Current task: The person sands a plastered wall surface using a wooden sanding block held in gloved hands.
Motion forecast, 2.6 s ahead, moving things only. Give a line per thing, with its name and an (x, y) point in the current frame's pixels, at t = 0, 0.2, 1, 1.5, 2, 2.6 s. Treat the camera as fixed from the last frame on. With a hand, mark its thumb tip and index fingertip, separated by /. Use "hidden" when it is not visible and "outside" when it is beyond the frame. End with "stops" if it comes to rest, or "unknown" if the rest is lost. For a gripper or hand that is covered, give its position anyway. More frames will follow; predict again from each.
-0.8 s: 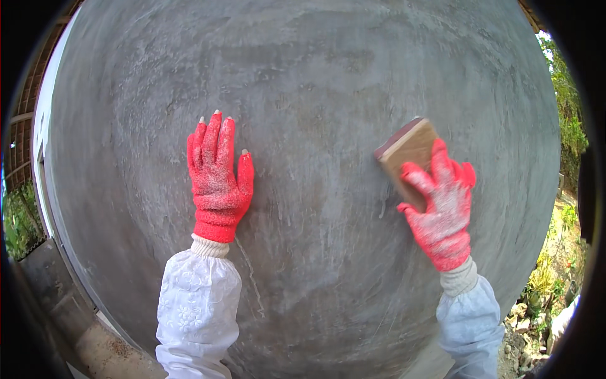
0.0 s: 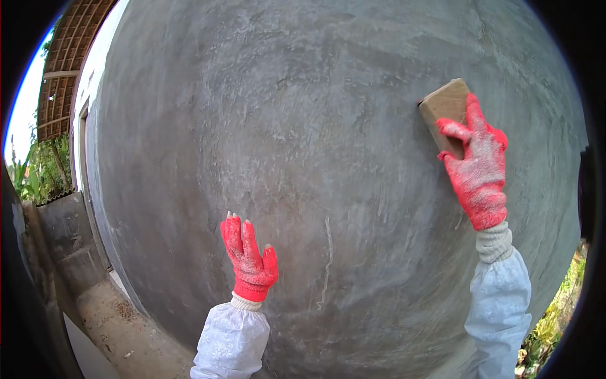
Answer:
wooden sanding block: (451, 117) (342, 204) (354, 63) (308, 47) (253, 43) (222, 175)
left hand: (266, 244)/(244, 220) (273, 260)/(259, 237) (287, 262)/(270, 241) (295, 264)/(281, 244) (298, 265)/(287, 245) (289, 271)/(280, 251)
right hand: (443, 152)/(450, 109) (367, 228)/(350, 191) (346, 103)/(333, 65) (309, 73)/(293, 48) (249, 66)/(241, 48) (226, 188)/(211, 166)

